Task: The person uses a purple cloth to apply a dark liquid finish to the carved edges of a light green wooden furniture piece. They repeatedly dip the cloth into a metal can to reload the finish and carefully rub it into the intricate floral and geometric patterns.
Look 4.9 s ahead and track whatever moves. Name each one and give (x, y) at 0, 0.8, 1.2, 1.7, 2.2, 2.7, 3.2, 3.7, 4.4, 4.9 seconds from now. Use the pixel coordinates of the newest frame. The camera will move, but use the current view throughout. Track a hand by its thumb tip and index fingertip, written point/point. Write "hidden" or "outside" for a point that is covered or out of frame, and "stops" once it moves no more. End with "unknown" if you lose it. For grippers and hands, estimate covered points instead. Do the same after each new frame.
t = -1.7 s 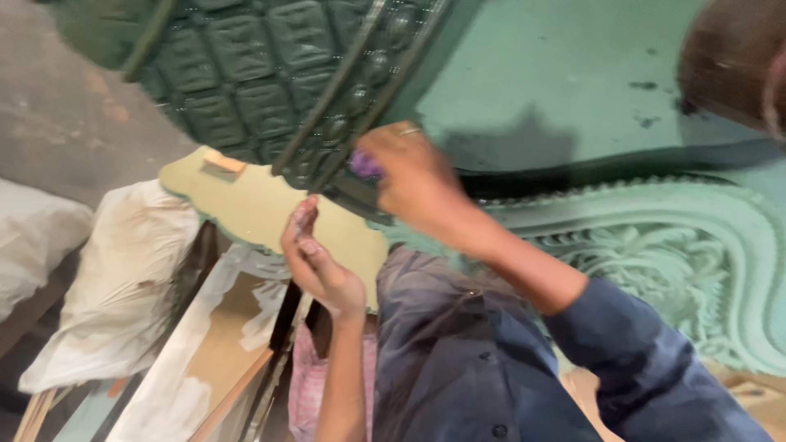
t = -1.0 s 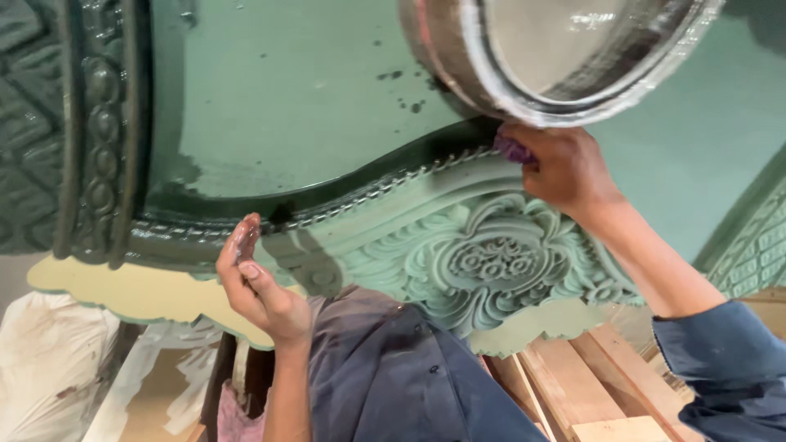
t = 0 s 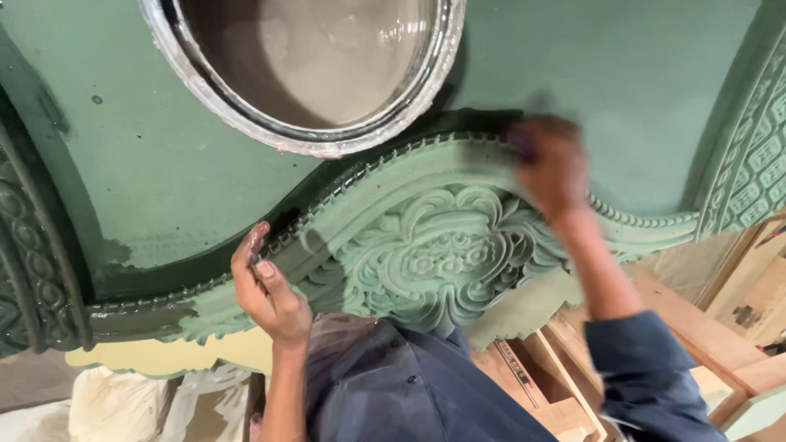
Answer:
purple cloth: (521, 142) (624, 9) outside outside outside outside (558, 134) (576, 196) (616, 247) (554, 185)
left hand: (262, 264)/(257, 234) (401, 183)/(382, 139) outside outside outside (623, 18)/outside (425, 217)/(430, 197) (475, 191)/(469, 174) (521, 200)/(527, 179) (438, 206)/(437, 185)
right hand: (512, 157)/(505, 141) outside outside outside outside outside (561, 133)/(559, 106) (572, 203)/(572, 176) (606, 256)/(606, 233) (559, 197)/(533, 162)

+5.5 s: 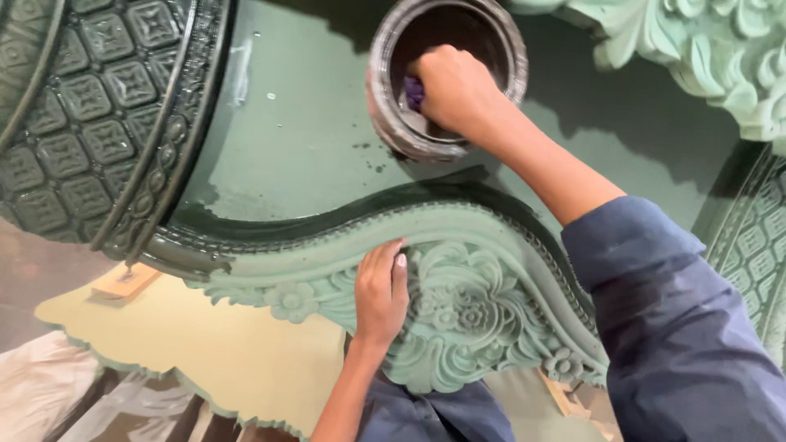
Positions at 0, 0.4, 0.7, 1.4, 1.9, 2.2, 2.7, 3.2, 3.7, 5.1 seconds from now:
purple cloth: (415, 92) (517, 43) (561, 47) (545, 238) (549, 266) (603, 317) (587, 332) (571, 322) (614, 357) (608, 358)
left hand: (399, 259)/(401, 244) (375, 264)/(376, 249) (372, 261)/(372, 246) (399, 284)/(398, 268) (494, 296)/(492, 283) (503, 296)/(501, 284) (517, 296)/(517, 282) (547, 304)/(549, 290) (591, 339)/(605, 322) (545, 289)/(551, 274)
right hand: (429, 92)/(415, 72) (518, 58)/(510, 31) (560, 58)/(557, 33) (557, 252)/(555, 219) (549, 283)/(553, 255) (598, 328)/(592, 300) (587, 342)/(580, 314) (579, 338)/(574, 312) (626, 365)/(613, 344) (603, 363)/(606, 339)

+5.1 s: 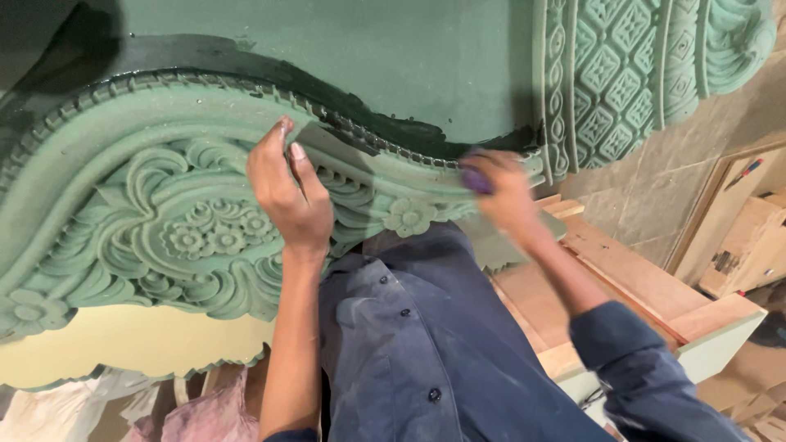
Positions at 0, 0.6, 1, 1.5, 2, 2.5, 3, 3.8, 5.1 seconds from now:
purple cloth: (475, 176) (460, 172) (462, 143) (545, 158) (475, 173) (435, 150) (328, 155) (182, 201) (297, 247)
left hand: (295, 147)/(286, 122) (308, 159)/(300, 134) (317, 165)/(309, 138) (320, 168)/(315, 142) (372, 172)/(371, 150) (408, 164)/(390, 141) (279, 171)/(255, 134) (159, 218)/(159, 200) (262, 260)/(249, 207)
right hand: (474, 183)/(463, 155) (463, 189)/(455, 167) (449, 176)/(454, 142) (531, 173)/(527, 149) (481, 181)/(475, 150) (438, 169)/(435, 148) (386, 150)/(357, 127) (233, 280)/(238, 198) (300, 266)/(317, 210)

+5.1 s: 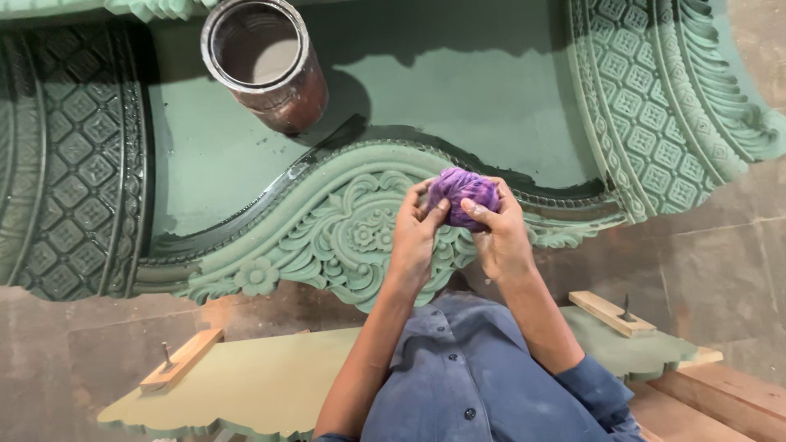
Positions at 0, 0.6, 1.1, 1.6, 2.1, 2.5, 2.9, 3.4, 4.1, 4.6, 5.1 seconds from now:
purple cloth: (463, 198) (604, 223) (588, 218) (485, 212) (437, 164) (523, 209) (378, 157) (389, 159) (405, 161) (621, 209) (522, 201)
left hand: (447, 202)/(440, 181) (468, 220)/(454, 210) (484, 216)/(471, 209) (472, 213)/(461, 207) (438, 218)/(425, 213) (422, 216)/(411, 212) (408, 219)/(395, 213) (398, 220)/(385, 215) (411, 213)/(397, 207) (437, 212)/(424, 203) (445, 213)/(432, 203)
right hand: (466, 202)/(472, 181) (586, 226)/(583, 208) (599, 236)/(582, 214) (502, 241)/(488, 219) (449, 193)/(430, 181) (524, 218)/(510, 202) (397, 173)/(377, 162) (402, 171)/(391, 154) (420, 170)/(407, 152) (616, 215)/(603, 203) (528, 206)/(520, 200)

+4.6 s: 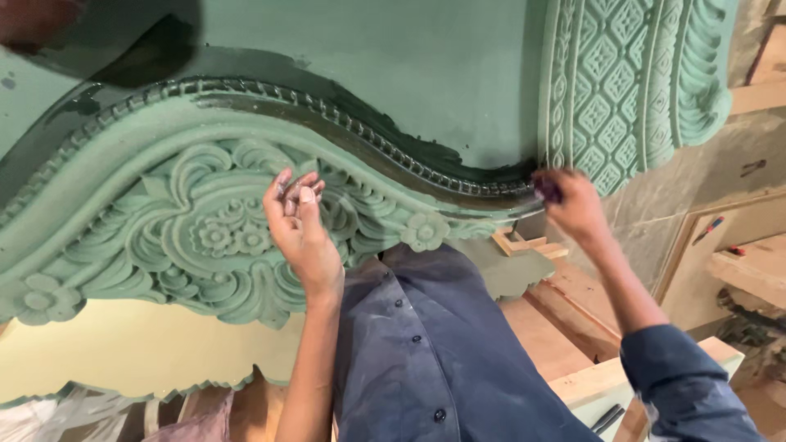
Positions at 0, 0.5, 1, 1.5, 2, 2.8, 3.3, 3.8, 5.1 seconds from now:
purple cloth: (547, 188) (437, 156) (402, 159) (528, 192) (537, 183) (576, 206) (435, 136) (125, 105) hidden
left hand: (304, 192)/(287, 170) (315, 197)/(298, 174) (336, 197)/(318, 174) (405, 177)/(394, 156) (511, 170)/(508, 152) (529, 189)/(524, 171) (414, 152)/(397, 129) (137, 156)/(96, 126) outside
right hand: (540, 193)/(530, 174) (443, 166)/(436, 154) (418, 177)/(408, 154) (530, 207)/(532, 185) (528, 205)/(538, 177) (590, 203)/(581, 180) (490, 132)/(479, 97) (111, 124)/(69, 33) unknown

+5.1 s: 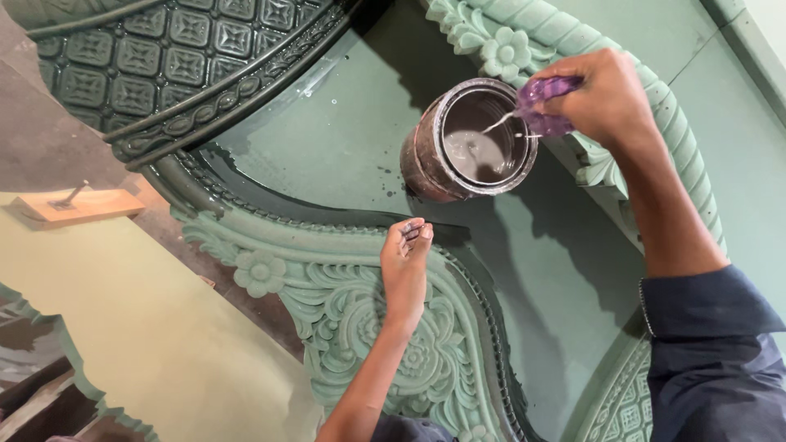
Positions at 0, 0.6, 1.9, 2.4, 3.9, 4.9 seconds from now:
purple cloth: (547, 104) (536, 140) (526, 120) (526, 110) (525, 91) (534, 156)
left hand: (427, 230)/(423, 222) (422, 230)/(418, 221) (466, 216)/(459, 202) (515, 119)/(508, 110) (492, 83)/(500, 78) (451, 125)/(452, 123)
right hand: (541, 106)/(533, 79) (533, 140)/(531, 111) (524, 116)/(519, 93) (526, 108)/(534, 86) (524, 88)/(532, 60) (541, 155)/(550, 135)

